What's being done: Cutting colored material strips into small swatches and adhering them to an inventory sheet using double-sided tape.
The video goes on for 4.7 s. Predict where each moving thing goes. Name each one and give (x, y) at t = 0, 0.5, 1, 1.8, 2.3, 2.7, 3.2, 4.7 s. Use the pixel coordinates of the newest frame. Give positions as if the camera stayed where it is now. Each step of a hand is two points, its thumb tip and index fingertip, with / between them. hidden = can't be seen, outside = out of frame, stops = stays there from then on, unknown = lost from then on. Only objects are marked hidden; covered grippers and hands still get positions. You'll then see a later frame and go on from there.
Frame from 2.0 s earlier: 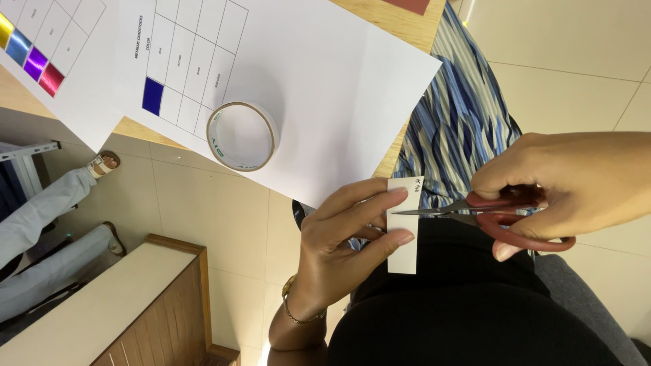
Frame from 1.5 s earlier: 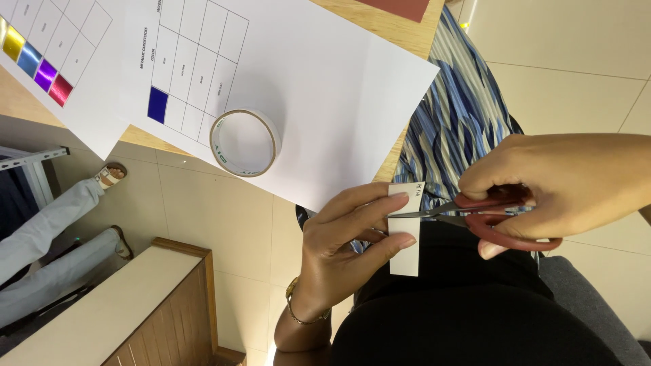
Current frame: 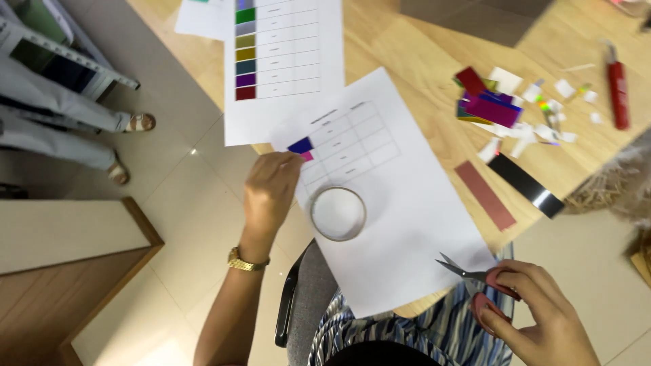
red-handled scissors: (486, 283) (428, 253) (435, 255) (434, 252) (442, 241) (491, 302) outside (473, 362)
small magenta swatch with white back: (306, 157) (297, 168) (297, 163) (298, 164) (251, 190) (370, 238) (444, 315) (450, 314)
left hand: (301, 161)/(301, 161) (297, 187)/(291, 171) (294, 184)/(296, 168) (282, 195)/(297, 170) (252, 193)/(252, 185) (368, 244)/(353, 202) (437, 315)/(417, 262) (445, 313)/(418, 252)
right hand: (483, 308)/(486, 283) (435, 266)/(438, 243) (441, 265)/(452, 246) (438, 260)/(448, 245) (439, 255)/(450, 237) (462, 310)/(473, 308) outside/(446, 365) outside

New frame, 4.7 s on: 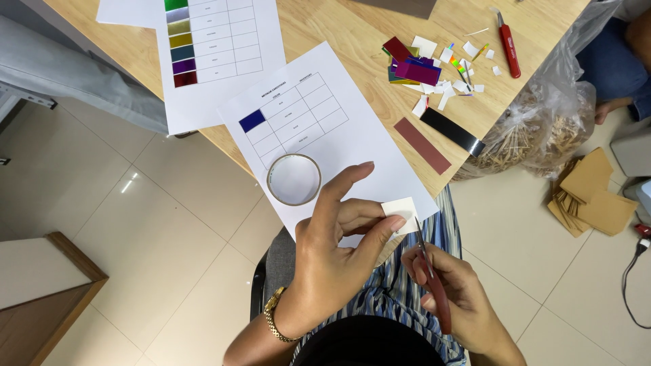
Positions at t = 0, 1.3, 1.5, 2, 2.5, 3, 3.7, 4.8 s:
red-handled scissors: (430, 272) (426, 221) (424, 193) (453, 90) (466, 150) (517, 189) (512, 224) (398, 167)
small magenta swatch with white back: (401, 217) (405, 180) (401, 153) (379, 170) (380, 180) (380, 192) stops
roll of double-sided tape: (294, 179) (294, 179) (294, 179) (294, 179) (294, 179) (294, 179) (294, 179) (371, 229)
thin magenta offcut sliver: hidden hidden hidden hidden (435, 112) hidden hidden (268, 152)
left hand: (398, 220)/(367, 171) (405, 183)/(380, 136) (400, 155)/(374, 111) (383, 174)/(387, 162) (419, 149)/(412, 108) (451, 46)/(448, 48) (324, 99)/(314, 83) (386, 244)/(385, 208)
right hand: (423, 296)/(423, 286) (414, 230)/(418, 242) (414, 203)/(419, 216) (477, 103)/(430, 131) (511, 162)/(448, 187) (559, 207)/(489, 223) (519, 243)/(493, 260) (394, 253)/(402, 226)

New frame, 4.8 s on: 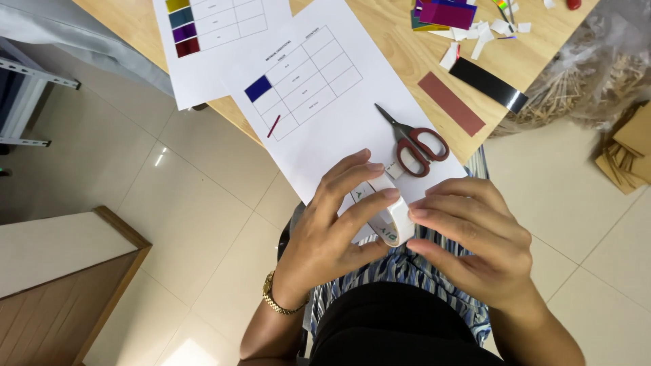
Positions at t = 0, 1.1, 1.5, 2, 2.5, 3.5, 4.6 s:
red-handled scissors: (410, 140) (410, 140) (407, 142) (495, 231) (472, 235) (439, 121) (442, 119)
roll of double-sided tape: (382, 211) (398, 233) (386, 235) (389, 238) (394, 251) (334, 156) (327, 158)
small piece of white-backed tape: hidden hidden hidden hidden (402, 214) hidden (407, 169)
left hand: (398, 229)/(394, 194) (413, 268)/(400, 193) (389, 276)/(377, 191) (389, 280)/(390, 190) (394, 285)/(409, 204) (383, 189)/(366, 126) (402, 213)/(390, 176)
right hand: (406, 241)/(415, 213) (436, 187)/(450, 182) (408, 155)/(418, 141) (489, 280)/(487, 221) (476, 287)/(510, 247) (436, 138)/(448, 118) (413, 168)/(417, 166)

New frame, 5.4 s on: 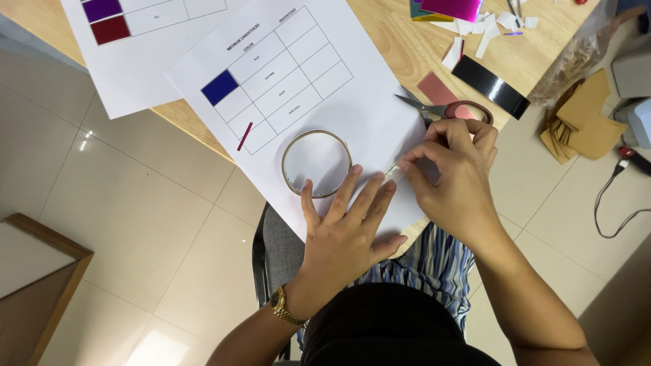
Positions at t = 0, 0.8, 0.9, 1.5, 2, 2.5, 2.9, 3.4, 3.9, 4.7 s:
small magenta swatch with white back: (395, 173) (394, 174) (392, 173) (394, 164) (394, 164) (394, 164) (394, 164) (394, 164) (394, 164) (403, 211)
thin magenta offcut sliver: (244, 136) (244, 136) (244, 136) (244, 136) (227, 142) (224, 127) (453, 9) hidden hidden hidden
left hand: (409, 232)/(389, 184) (412, 232)/(395, 184) (413, 233)/(395, 184) (253, 143)/(219, 142) (223, 150)/(219, 160) (228, 139)/(227, 144) (434, 19)/(418, 29) (426, 116)/(427, 77) (362, 195)/(354, 149) (366, 188)/(360, 142)
right hand: (405, 159)/(406, 163) (396, 161)/(420, 156) (400, 151)/(415, 157) (369, 200)/(374, 184) (351, 228)/(346, 191) (354, 228)/(352, 194) (363, 219)/(365, 205) (381, 216)/(382, 200) (395, 229)/(391, 204) (404, 248)/(392, 237)

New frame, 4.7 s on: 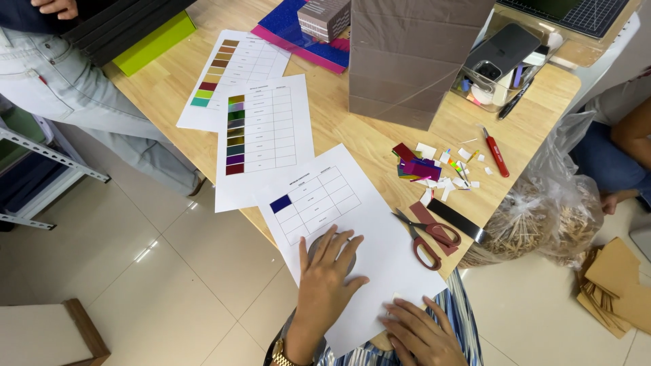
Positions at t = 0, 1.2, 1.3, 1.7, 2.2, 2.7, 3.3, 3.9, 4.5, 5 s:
small magenta swatch with white back: (393, 302) (452, 342) (456, 342) (445, 319) (433, 311) (429, 307) (425, 302) (418, 297) (417, 299) (392, 288)
small piece of white-backed tape: hidden hidden hidden (448, 320) (435, 312) (431, 308) (428, 303) (420, 298) (421, 297) (441, 229)
left hand: (365, 280)/(360, 240) (454, 347)/(447, 341) (455, 343)/(446, 340) (441, 335)/(443, 346) (424, 325)/(425, 330) (422, 323)/(420, 327) (415, 314)/(422, 314) (417, 312)/(414, 316) (410, 310)/(410, 318) (379, 294)/(377, 316)
right hand: (392, 334)/(382, 321) (464, 363)/(469, 365) (462, 348)/(474, 365) (446, 353)/(447, 343) (434, 317)/(437, 310) (435, 316)/(432, 310) (439, 306)/(433, 301) (425, 306)/(422, 305) (423, 303)/(424, 308) (458, 227)/(451, 227)

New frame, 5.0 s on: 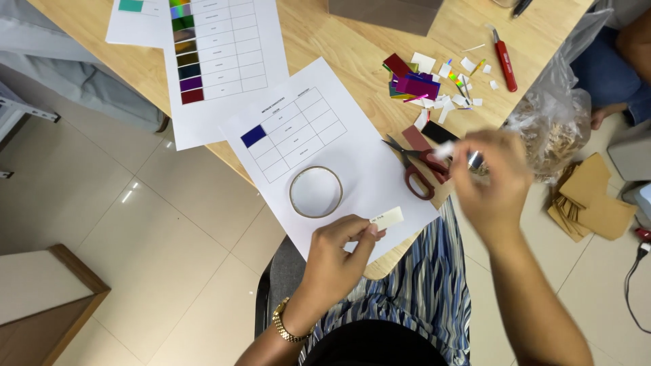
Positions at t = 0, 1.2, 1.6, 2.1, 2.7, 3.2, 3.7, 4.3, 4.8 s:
small magenta swatch with white back: (387, 219) (335, 196) (255, 141) (248, 145) (252, 147) stops
left hand: (373, 227)/(371, 248) (325, 214)/(337, 218) (250, 172)/(239, 156) (260, 172)/(254, 158) stops
right hand: (462, 149)/(456, 148) (340, 208)/(348, 195) (260, 148)/(254, 145) (255, 148)/(250, 147) (255, 149)/(251, 148) (255, 148)/(250, 148) (256, 149)/(249, 149) (270, 139)/(263, 137) (273, 140)/(260, 135)

